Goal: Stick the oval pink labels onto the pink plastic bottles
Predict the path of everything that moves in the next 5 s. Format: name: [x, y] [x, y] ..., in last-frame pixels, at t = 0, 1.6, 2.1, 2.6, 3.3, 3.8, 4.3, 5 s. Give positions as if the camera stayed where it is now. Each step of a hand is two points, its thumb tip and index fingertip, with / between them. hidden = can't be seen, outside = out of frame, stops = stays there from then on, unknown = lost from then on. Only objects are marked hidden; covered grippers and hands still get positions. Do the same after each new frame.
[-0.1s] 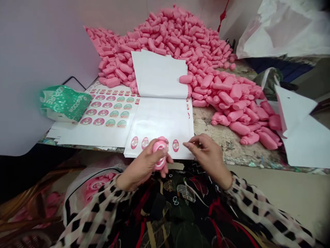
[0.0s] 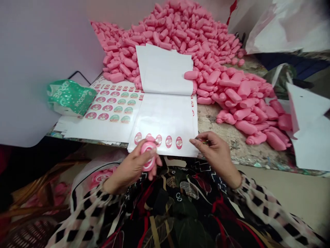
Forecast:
pink plastic bottle: [227, 118] [227, 118] [228, 116] [211, 121] [169, 144] [171, 146] [172, 158] [169, 154]
oval pink label: [179, 143] [179, 143] [179, 143] [179, 143] [179, 143] [179, 143] [179, 143] [185, 136]
small metal blade tool: [199, 141] [218, 140] [232, 122] [215, 129] [189, 139] [186, 141] hidden hidden
right hand: [192, 142]/[196, 142] [212, 139]/[213, 141] [229, 122]/[232, 115] [211, 122]/[210, 119] [190, 140]/[188, 140] [187, 141]/[187, 143] [183, 141]/[186, 144] [190, 135]/[194, 139]

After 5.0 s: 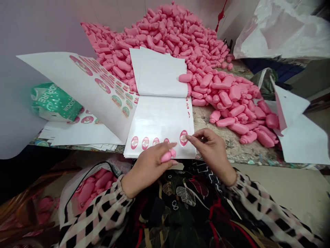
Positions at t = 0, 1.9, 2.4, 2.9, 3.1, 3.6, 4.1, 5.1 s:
pink plastic bottle: [168, 156] [97, 194] hidden hidden hidden hidden hidden hidden
pink plastic bottle: [226, 122] [222, 120] [156, 170] [157, 152] [158, 147] stops
left hand: [176, 160]/[177, 145] [105, 190]/[106, 187] [162, 154]/[170, 157] unknown
right hand: [188, 136]/[193, 140] [224, 125]/[225, 120] [171, 170]/[162, 159] [174, 141]/[174, 143] [174, 141]/[174, 143] [174, 141]/[174, 143] [173, 140]/[174, 143] [169, 141]/[173, 144]

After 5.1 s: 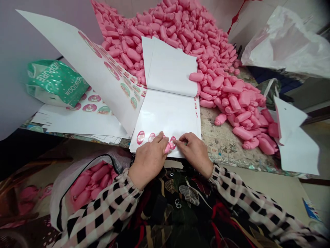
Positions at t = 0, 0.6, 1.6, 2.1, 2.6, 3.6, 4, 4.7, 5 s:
pink plastic bottle: [168, 147] [166, 149] [159, 157] hidden hidden hidden hidden hidden hidden
pink plastic bottle: [220, 120] [220, 120] [220, 120] [222, 117] [199, 131] [154, 145] [154, 145] [153, 146] [151, 149]
oval pink label: [173, 142] [179, 138] [158, 158] hidden hidden hidden hidden hidden hidden
left hand: [168, 150]/[169, 140] [170, 151]/[168, 138] [171, 157]/[167, 147] unknown
right hand: [177, 140]/[180, 144] [184, 138]/[188, 143] [179, 151]/[183, 151] [222, 126]/[217, 122] [208, 127]/[207, 126] [171, 139]/[171, 141] [171, 141]/[170, 143] [168, 139]/[170, 143] [171, 139]/[174, 143]

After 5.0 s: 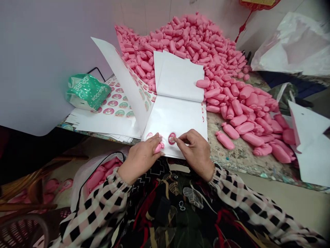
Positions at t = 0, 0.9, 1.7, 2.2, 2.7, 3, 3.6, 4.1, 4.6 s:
pink plastic bottle: [158, 148] [166, 152] [119, 179] [114, 181] hidden hidden hidden hidden hidden
pink plastic bottle: [225, 141] [225, 141] [224, 138] [174, 144] [150, 147] [153, 156] [158, 161] [158, 161] [147, 158]
oval pink label: [172, 138] [166, 151] [120, 180] [115, 180] hidden hidden hidden hidden hidden
oval pink label: [159, 140] [159, 140] [159, 140] [159, 140] [159, 140] [159, 140] [159, 140] [157, 137] [155, 157]
left hand: [163, 152]/[163, 138] [159, 134]/[173, 141] [129, 184]/[126, 167] [159, 160]/[161, 147] [154, 151]/[158, 141] [151, 159]/[160, 146] [154, 163]/[164, 146] [156, 162]/[164, 146] [142, 144]/[162, 147]
right hand: [177, 139]/[179, 143] [171, 149]/[176, 151] [224, 144]/[226, 140] [183, 148]/[181, 144] [171, 137]/[170, 137] [168, 138]/[168, 140] [165, 140]/[166, 143] [159, 135]/[164, 139] [160, 153]/[168, 154]

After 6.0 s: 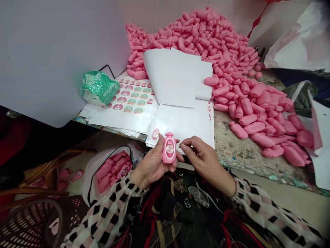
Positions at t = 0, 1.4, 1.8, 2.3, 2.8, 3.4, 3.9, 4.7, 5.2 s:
pink plastic bottle: [169, 149] [155, 149] [161, 154] [161, 154] [161, 154] [161, 154] [173, 144] [194, 142] [195, 141]
oval pink label: [156, 134] [156, 134] [156, 134] [156, 134] [154, 134] [150, 129] [185, 139] [199, 142] [199, 141]
small metal blade tool: [183, 144] [173, 134] [163, 132] [161, 133] hidden hidden hidden hidden hidden
left hand: [161, 136]/[180, 142] [162, 154]/[163, 145] [157, 157]/[161, 143] [157, 157]/[160, 141] [157, 158]/[160, 138] [155, 159]/[160, 141] [168, 129]/[183, 139] [189, 125]/[204, 135] [191, 125]/[204, 134]
right hand: [185, 146]/[181, 149] [174, 136]/[174, 136] [163, 131]/[165, 133] [163, 133]/[163, 135] [159, 132]/[162, 135] [156, 128]/[161, 131] [192, 136]/[197, 139] [203, 141]/[206, 144] [202, 141]/[204, 144]

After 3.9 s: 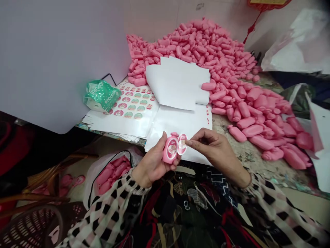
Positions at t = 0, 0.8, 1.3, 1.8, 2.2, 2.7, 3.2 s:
pink plastic bottle: [171, 149] [192, 146] [192, 145] [193, 145] [190, 146] [191, 149] [147, 166]
oval pink label: [181, 144] [193, 146] [192, 145] [193, 146] [190, 147] [191, 150] [147, 166]
small metal blade tool: hidden hidden hidden [206, 146] [212, 142] [208, 145] [205, 148]
left hand: [166, 133]/[180, 144] [187, 130]/[202, 139] [188, 130]/[201, 138] [200, 137]/[200, 139] [192, 135]/[196, 138] [184, 132]/[198, 147] [158, 170]/[152, 164]
right hand: [188, 141]/[194, 144] [200, 146]/[203, 148] [199, 145]/[202, 148] [199, 146]/[202, 149] [204, 142]/[208, 142] [202, 140]/[201, 144] [199, 150]/[198, 150]

